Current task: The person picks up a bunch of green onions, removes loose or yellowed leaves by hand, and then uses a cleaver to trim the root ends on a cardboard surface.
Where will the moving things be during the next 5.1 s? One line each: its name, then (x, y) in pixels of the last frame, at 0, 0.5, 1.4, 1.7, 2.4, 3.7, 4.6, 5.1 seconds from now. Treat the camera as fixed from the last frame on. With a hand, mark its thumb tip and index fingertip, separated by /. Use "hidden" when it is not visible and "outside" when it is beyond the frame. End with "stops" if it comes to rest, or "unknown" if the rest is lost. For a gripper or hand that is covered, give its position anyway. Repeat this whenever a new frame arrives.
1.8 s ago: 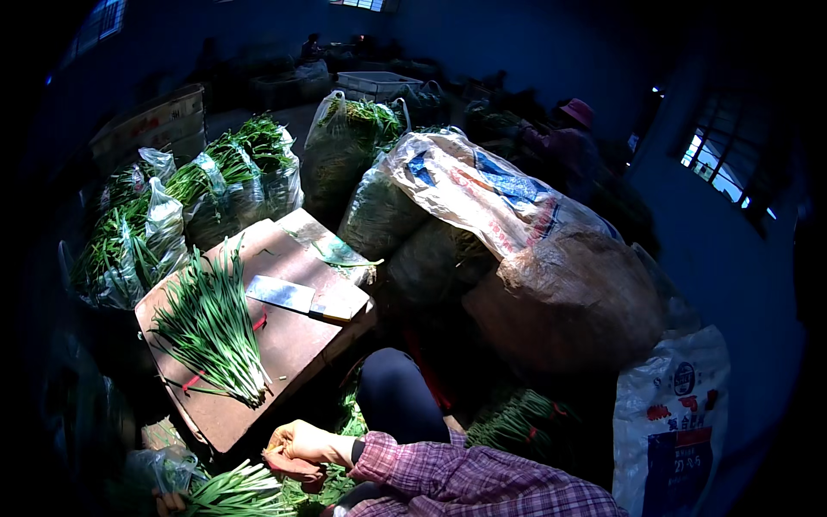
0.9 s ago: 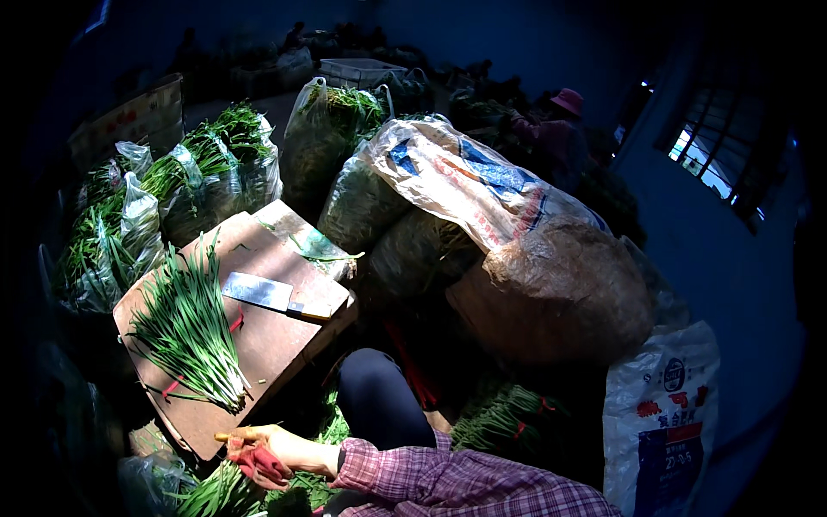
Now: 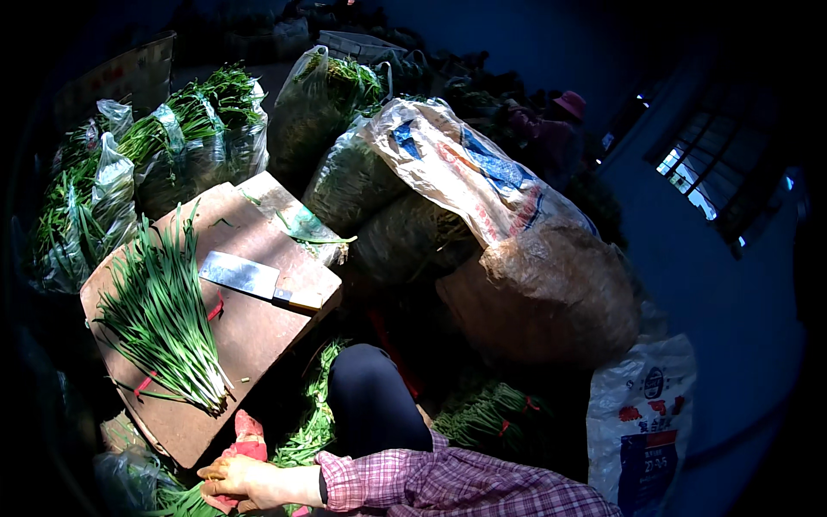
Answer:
bunch of green onions: (187, 501) (223, 512) outside outside outside outside outside outside
red cloth rag: (246, 446) (245, 486) (212, 492) (254, 463) (214, 461) (254, 454) (218, 466) (221, 457)
left hand: outside/(165, 516) outside outside unknown
right hand: (237, 501)/(208, 488) (244, 481)/(246, 484) (212, 482)/(195, 464) (231, 412)/(222, 404) (220, 456)/(217, 449) (237, 435)/(222, 422) (229, 473)/(216, 469) (223, 462)/(209, 451)

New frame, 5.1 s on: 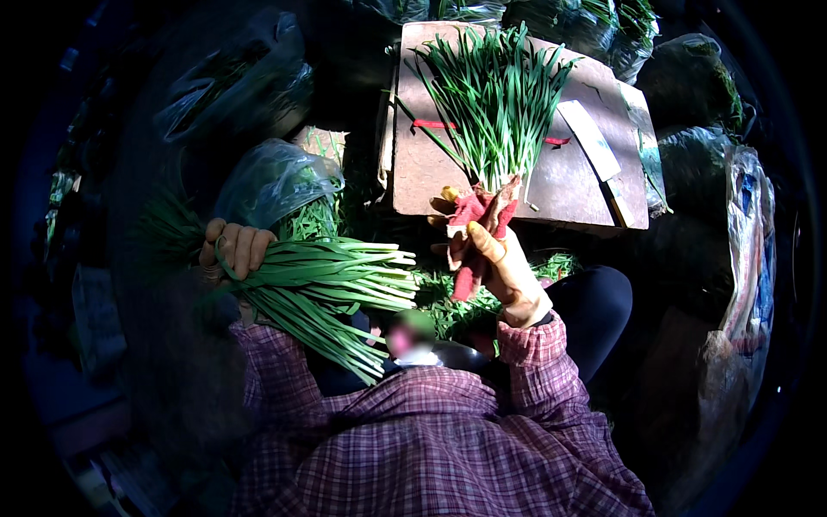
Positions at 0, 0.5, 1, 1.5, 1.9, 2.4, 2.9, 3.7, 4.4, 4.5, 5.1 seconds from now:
bunch of green onions: (308, 278) (315, 252) (307, 232) (318, 229) (308, 218) (327, 218) (326, 224) (313, 236) (304, 237) (317, 232) (284, 230)
red cloth rag: (476, 233) (409, 262) (408, 257) (431, 236) (415, 249) (446, 271) (475, 293) stops
left hand: (212, 238)/(217, 229) (240, 210)/(247, 198) (250, 205)/(260, 194) (249, 202)/(257, 191) (239, 203)/(246, 191) (263, 213)/(266, 203) (266, 216)/(271, 203) (272, 223)/(274, 219) (252, 228)/(252, 219) (256, 223)/(256, 213) (220, 230)/(221, 221)
right hand: (460, 237)/(445, 218) (412, 266)/(407, 244) (438, 271)/(428, 248) (443, 242)/(442, 230) (433, 256)/(427, 235) (400, 247)/(399, 243) (455, 216)/(450, 212) (394, 248)/(370, 234) (456, 241)/(443, 227) (419, 249)/(391, 234) (457, 285)/(450, 265)

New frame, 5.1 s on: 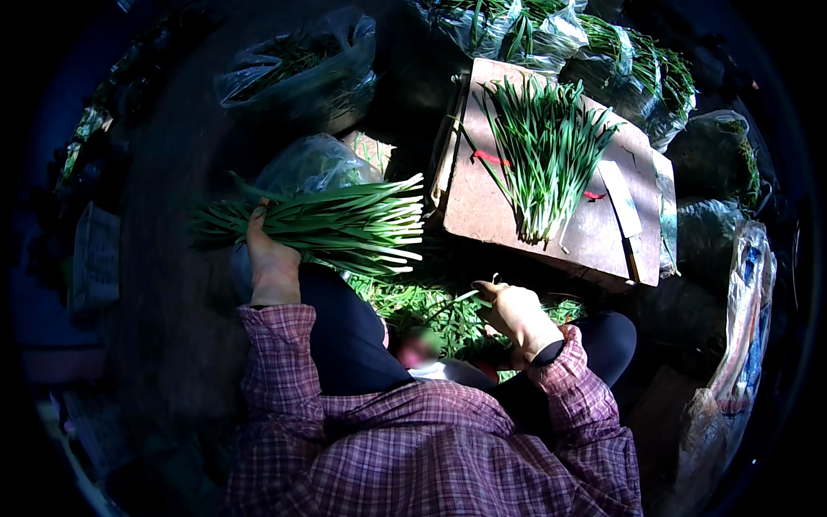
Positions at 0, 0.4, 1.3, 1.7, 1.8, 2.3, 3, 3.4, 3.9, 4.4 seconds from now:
bunch of green onions: (329, 222) (397, 215) (457, 233) (455, 220) (456, 194) (393, 264) (468, 96) (534, 133) (386, 195) (391, 202)
left hand: (264, 205)/(269, 196) (333, 217)/(347, 204) (393, 246)/(418, 233) (465, 367)/(474, 351) (471, 384)/(484, 366) (355, 293)/(433, 282) (478, 234)/(475, 190) (489, 208)/(491, 183) (424, 225)/(435, 211) (400, 249)/(427, 217)
right hand: (482, 310)/(478, 291) (479, 223)/(477, 181) (512, 195)/(501, 178) (500, 150)/(503, 132) (495, 128)/(498, 107) (381, 375)/(364, 327) (472, 197)/(473, 173) (511, 192)/(506, 186) (484, 226)/(491, 208) (443, 230)/(438, 221)

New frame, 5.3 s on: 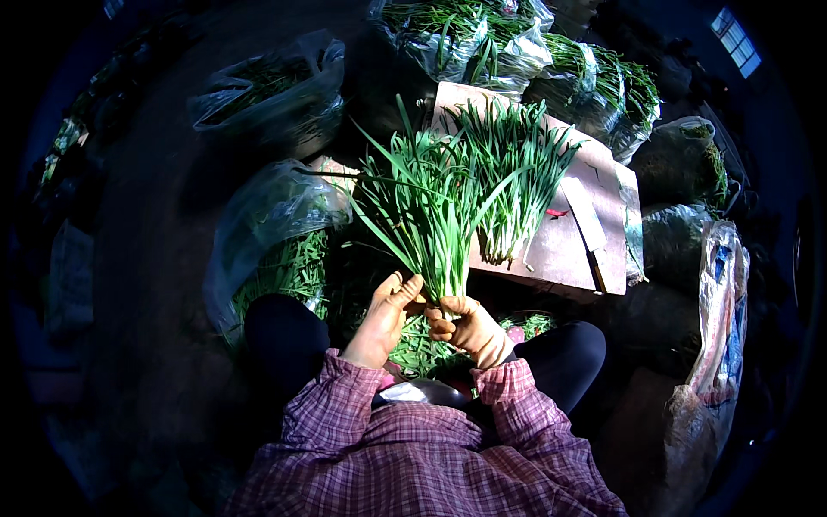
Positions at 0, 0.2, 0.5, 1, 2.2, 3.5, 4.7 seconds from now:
left hand: (413, 277)/(422, 270) (420, 275)/(444, 288) (432, 281)/(461, 288) (438, 286)/(450, 285) (435, 275)/(448, 276) (458, 283)/(453, 266) (445, 271)/(451, 276)
right hand: (445, 299)/(428, 301) (439, 307)/(421, 319) (444, 305)/(426, 323) (452, 300)/(461, 297) (440, 357)/(444, 331) (443, 241)/(446, 243) (445, 322)/(444, 304)

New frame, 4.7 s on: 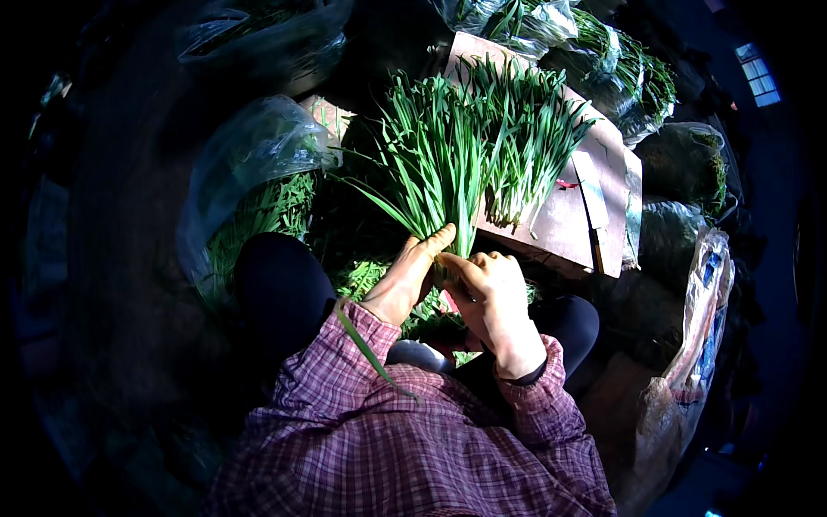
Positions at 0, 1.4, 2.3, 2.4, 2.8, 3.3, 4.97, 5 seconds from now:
bunch of green onions: (437, 174) (435, 180) (431, 184) (430, 182) (443, 179) (426, 186) (411, 157) (414, 158)
left hand: (453, 229)/(457, 235) (449, 255)/(454, 241) (439, 262)/(438, 257) (435, 261)/(442, 257) (451, 246)/(450, 244) (422, 252)/(432, 238) (455, 182)/(461, 169) (460, 185)/(467, 172)
right hand: (451, 286)/(452, 266) (489, 242)/(494, 223) (470, 171)/(476, 168) (504, 147)/(510, 150) (469, 255)/(463, 245) (435, 252)/(448, 227) (524, 231)/(523, 207) (521, 229)/(519, 205)

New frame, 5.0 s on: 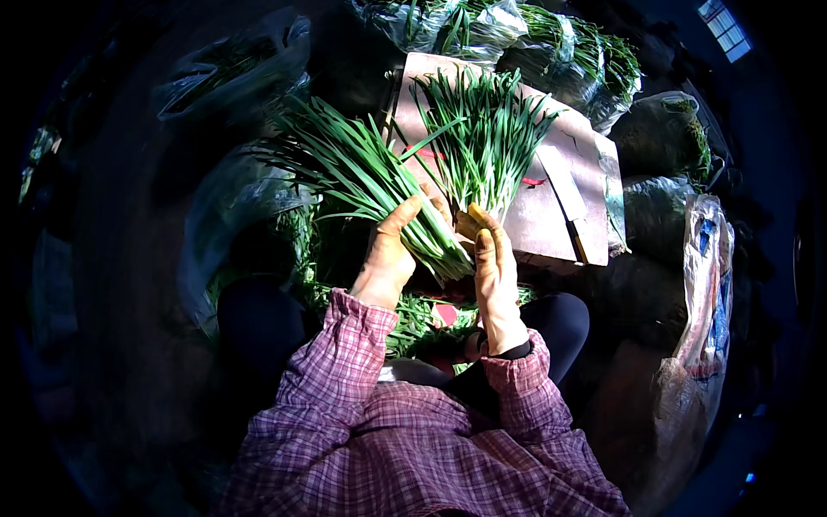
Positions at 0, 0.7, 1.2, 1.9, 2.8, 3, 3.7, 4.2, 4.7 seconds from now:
bunch of green onions: (368, 185) (342, 199) (526, 63) (484, 134) stops
left hand: (413, 202)/(421, 188) (402, 251)/(399, 206) (420, 129)/(419, 125) (482, 169)/(432, 130) (459, 152)/(451, 126) (392, 148)/(402, 134) (267, 317)/(238, 312) (267, 327)/(249, 325) (261, 321)/(244, 313)
right hand: (480, 233)/(476, 210) (392, 305)/(410, 269) (496, 149)/(497, 138) (492, 196)/(497, 198) (529, 174)/(535, 166) (495, 185)/(490, 171) (360, 296)/(351, 290) (343, 302)/(337, 297) (350, 306)/(343, 301)

